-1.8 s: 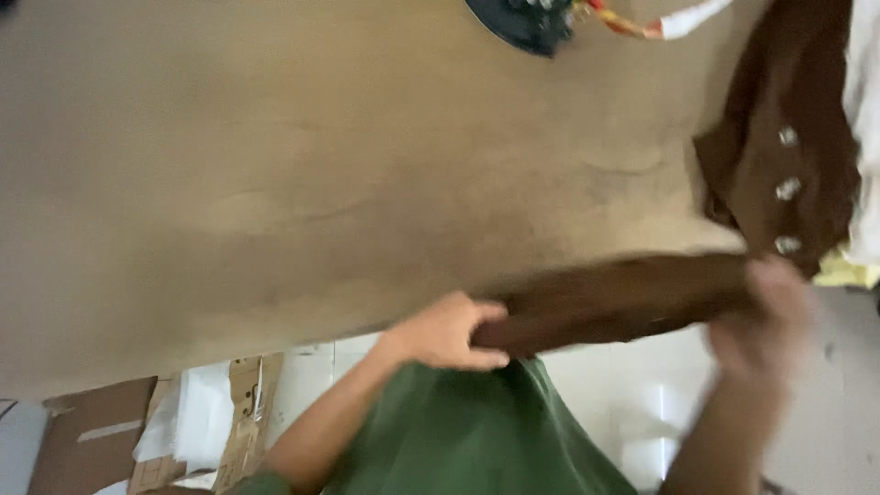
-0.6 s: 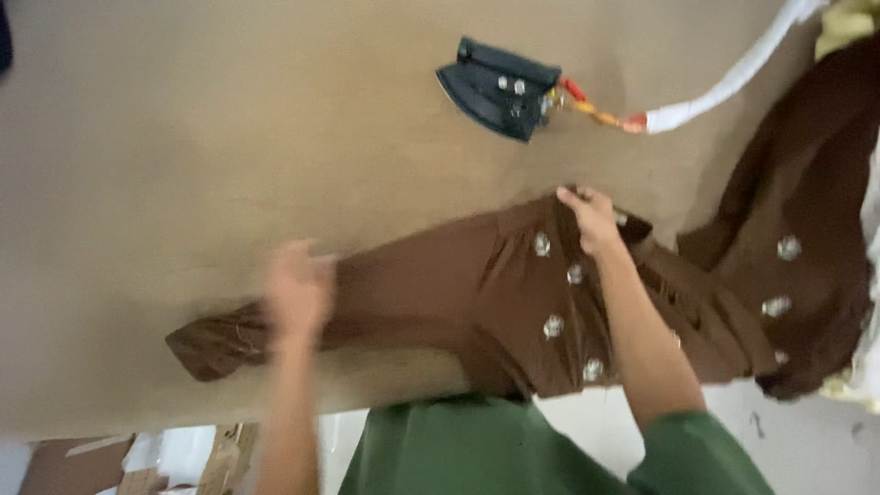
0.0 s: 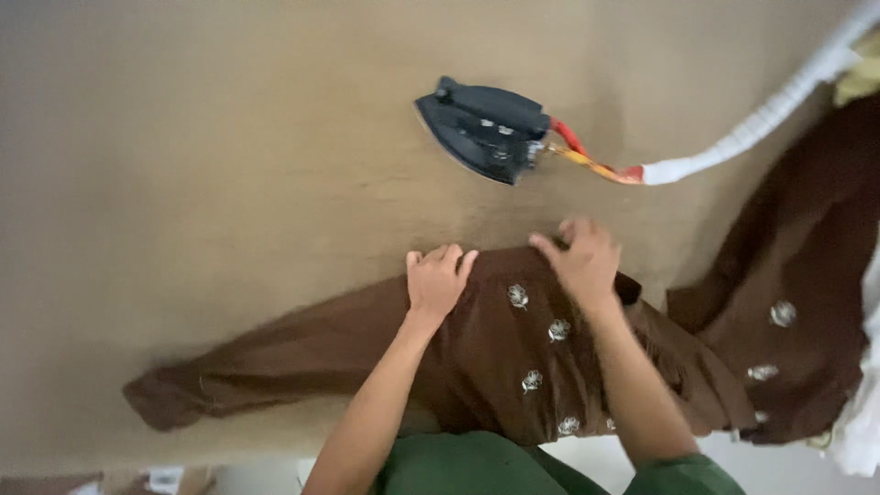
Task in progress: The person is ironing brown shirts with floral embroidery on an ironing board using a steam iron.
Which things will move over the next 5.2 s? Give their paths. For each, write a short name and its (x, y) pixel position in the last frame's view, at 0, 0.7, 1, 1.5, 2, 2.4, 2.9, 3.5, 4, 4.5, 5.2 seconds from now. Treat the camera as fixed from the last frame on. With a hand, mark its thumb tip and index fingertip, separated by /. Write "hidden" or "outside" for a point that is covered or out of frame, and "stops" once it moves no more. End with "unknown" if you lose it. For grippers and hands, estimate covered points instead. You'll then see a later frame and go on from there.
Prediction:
brown shirt with floral embroidery: (523, 344) (494, 371) (487, 355) (501, 344) (499, 343) (488, 350) (458, 371) (467, 361) (453, 379) (457, 367) (378, 381)
black steam iron: (484, 129) (483, 255) (474, 203) (485, 191) (485, 191) (485, 191) (485, 191) (485, 191) (391, 317) (273, 391) (169, 360)
small loose pale thread: (211, 395) (211, 395) (211, 395) (211, 395) (211, 395) (211, 395) (234, 390) (306, 143) stops
left hand: (475, 257)/(458, 262) (140, 408)/(106, 427) (146, 404)/(148, 408) (133, 385)/(128, 373) (103, 417)/(119, 373) (137, 378)/(128, 354) (143, 371)/(131, 347) (144, 376)/(132, 358) (135, 399)/(149, 383) (134, 408)/(116, 357) outside
right hand: (534, 240)/(567, 232) (438, 238)/(482, 237) (427, 177)/(487, 182) (465, 307)/(488, 276) (467, 305)/(485, 277) (432, 312)/(429, 303) (211, 417)/(204, 418) (453, 166)/(501, 111) (366, 334)/(377, 318) (197, 430)/(242, 399) (66, 398)/(90, 369)

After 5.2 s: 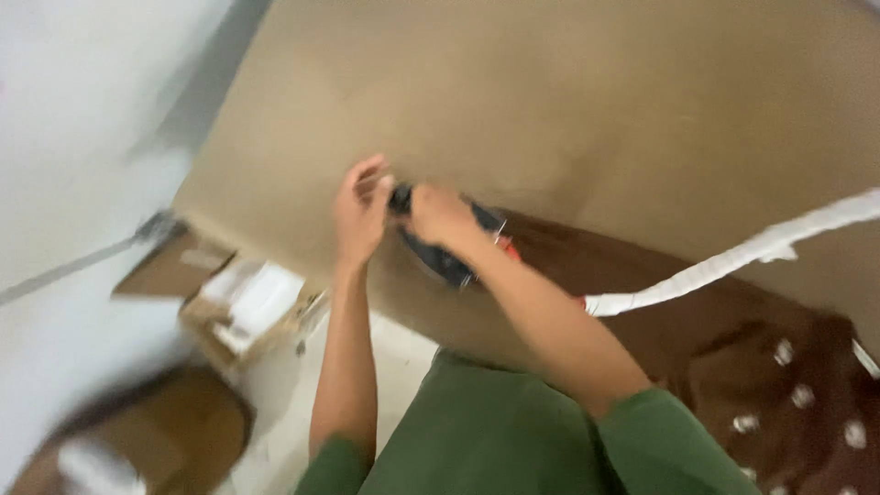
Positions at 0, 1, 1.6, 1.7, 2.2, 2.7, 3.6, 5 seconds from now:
brown shirt with floral embroidery: (715, 357) (730, 411) (766, 388) (760, 399) (815, 460) (592, 492) (588, 307) (622, 322)
black steam iron: (447, 237) (687, 302) (775, 171) (780, 180) stops
left hand: (387, 178)/(381, 160) (500, 249)/(491, 216) (728, 312)/(737, 279) (726, 311)/(726, 285) (680, 351)/(686, 341) (407, 363)/(395, 364) (396, 146)/(331, 107) (564, 268)/(563, 251)
right hand: (403, 222)/(418, 208) (701, 287)/(716, 284) (822, 197)/(873, 170) (872, 300)/outside outside outside outside (754, 328)/(765, 320)

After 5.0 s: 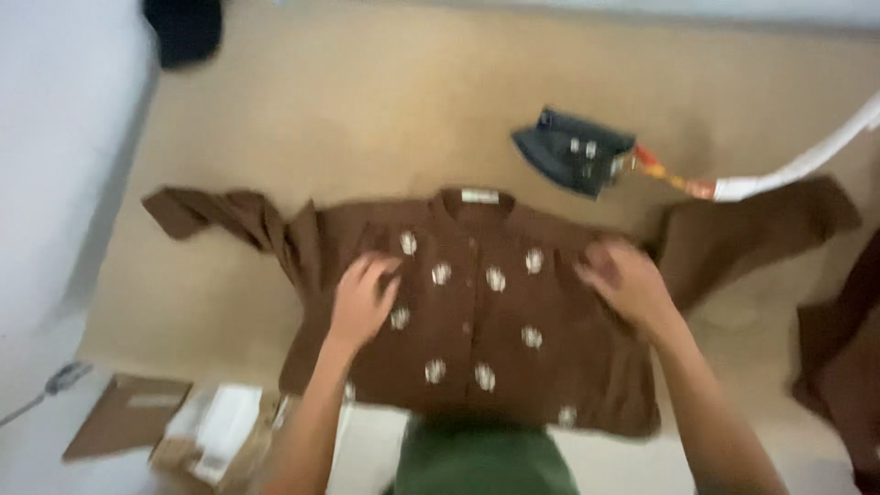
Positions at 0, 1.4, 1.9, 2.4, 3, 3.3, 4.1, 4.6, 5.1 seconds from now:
brown shirt with floral embroidery: (467, 309) (464, 291) (449, 302) (439, 298) (428, 308) (437, 309) (460, 290) (459, 294) (485, 303)
black steam iron: (575, 151) (470, 191) (527, 222) (479, 305) (450, 268) (413, 236) (335, 332) (517, 365) (666, 437)
left hand: (397, 280)/(392, 266) (458, 252)/(457, 241) (481, 255)/(476, 233) (481, 233)/(476, 221) (423, 190)/(411, 192) (416, 183)/(406, 185) (267, 231)/(259, 226) (330, 341)/(312, 320) (684, 292)/(680, 275)
right hand: (582, 274)/(593, 264) (431, 179)/(457, 162) (526, 203)/(539, 221) (455, 279)/(489, 277) (408, 252)/(445, 239) (360, 236)/(388, 222) (273, 342)/(301, 325) (470, 360)/(493, 352) (652, 425)/(668, 415)

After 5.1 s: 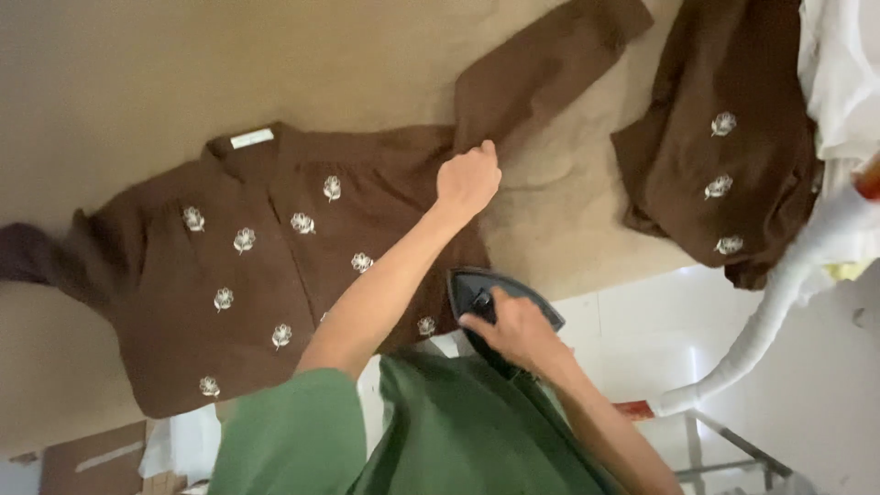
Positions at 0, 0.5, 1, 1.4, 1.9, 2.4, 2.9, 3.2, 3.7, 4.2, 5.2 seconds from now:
brown shirt with floral embroidery: (296, 261) (303, 256) (300, 271) (305, 273) (297, 270) (300, 275) (281, 245) (282, 250) (265, 252) (275, 261) (209, 79)
black steam iron: (500, 316) (566, 170) (566, 170) (566, 170) (547, 172) (526, 276) (374, 202) (352, 212) (493, 239) (550, 190) (550, 190)
left hand: (488, 170)/(482, 154) (471, 163)/(463, 157) (472, 158)/(467, 155) (468, 163)/(463, 156) (438, 173)/(439, 156) (369, 152)/(347, 140) (358, 119)/(356, 117) (355, 113)/(350, 114) (218, 191)/(223, 189) (156, 200)/(134, 195) (171, 84)/(131, 59)
right hand: (466, 315)/(496, 296) (538, 234)/(551, 218) (500, 309)/(505, 309) (503, 308)/(527, 304) (520, 175)/(542, 163) (488, 279)/(522, 264) (319, 191)/(355, 177) (289, 241)/(319, 220) (457, 213)/(484, 235) (351, 140)/(366, 99) outside

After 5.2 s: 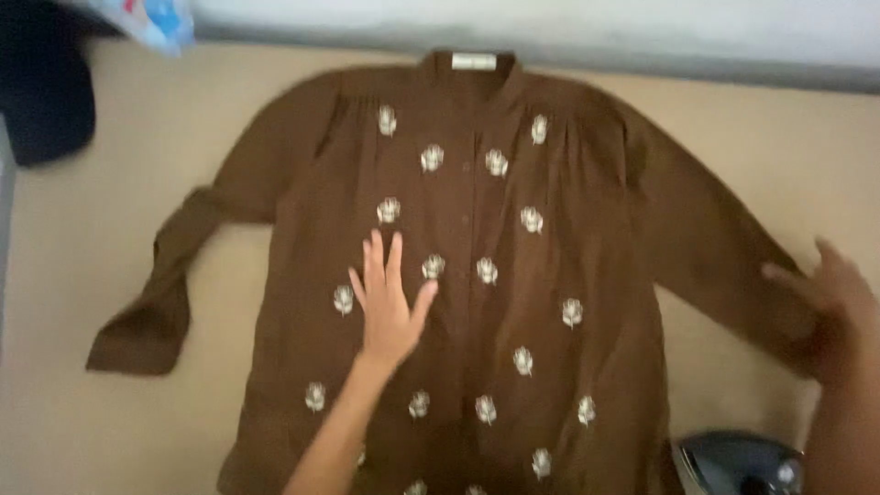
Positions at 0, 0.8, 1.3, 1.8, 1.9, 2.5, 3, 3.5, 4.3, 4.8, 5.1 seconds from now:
brown shirt with floral embroidery: (465, 275) (497, 341) (497, 373) (505, 386) (501, 386) (499, 361) (486, 332) (515, 413) (493, 412) (482, 398) (476, 381)
black steam iron: (743, 467) (743, 467) (749, 471) (780, 436) (780, 436) (771, 422) (639, 285) (680, 467) outside outside (762, 460)
left hand: (434, 279)/(396, 234) (579, 483)/(566, 446) outside/(648, 480) outside outside outside outside outside outside outside outside
right hand: (764, 272)/(823, 238) (686, 485)/(700, 481) (768, 490)/(793, 479) (678, 494)/(681, 478) outside/(682, 480) (773, 400)/(791, 409) (623, 257)/(653, 243) (658, 433)/(681, 418) outside (664, 491)/(693, 465) (731, 401)/(777, 403)

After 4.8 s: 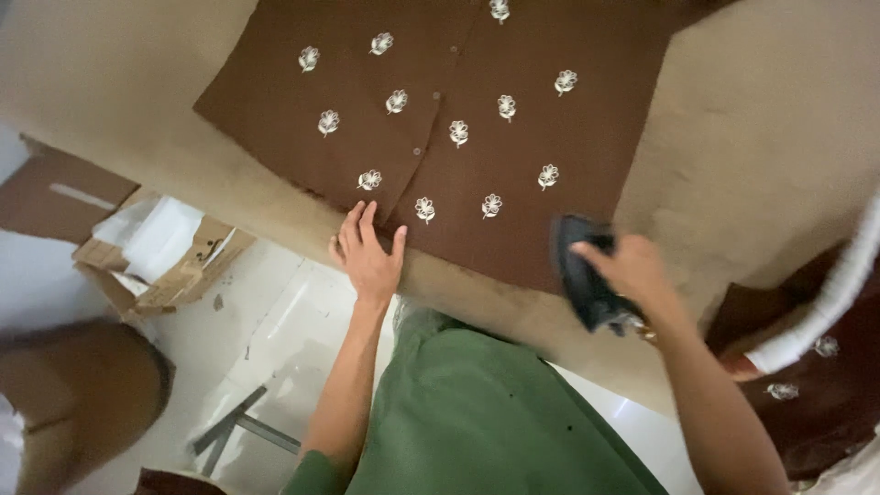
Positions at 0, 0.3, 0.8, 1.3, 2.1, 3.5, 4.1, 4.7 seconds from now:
brown shirt with floral embroidery: (454, 83) (455, 63) (441, 35) (449, 7) (448, 32) (424, 45) (407, 41) (429, 17)
black steam iron: (594, 272) (671, 245) (660, 212) (648, 187) (439, 30) (291, 171) (259, 187) (194, 124)
left hand: (403, 227)/(372, 203) (381, 217)/(377, 209) (382, 217)/(389, 214) (377, 230)/(391, 222) (378, 226)/(382, 227) (256, 133)/(247, 145) (214, 106)/(199, 99) (217, 30)/(222, 31)
right hand: (577, 244)/(610, 251) (666, 204)/(705, 230) (383, 238)/(387, 230) (664, 174)/(708, 172) (452, 1)/(478, 31) (271, 171)/(313, 167) (264, 173)/(307, 164) (168, 130)/(214, 136)

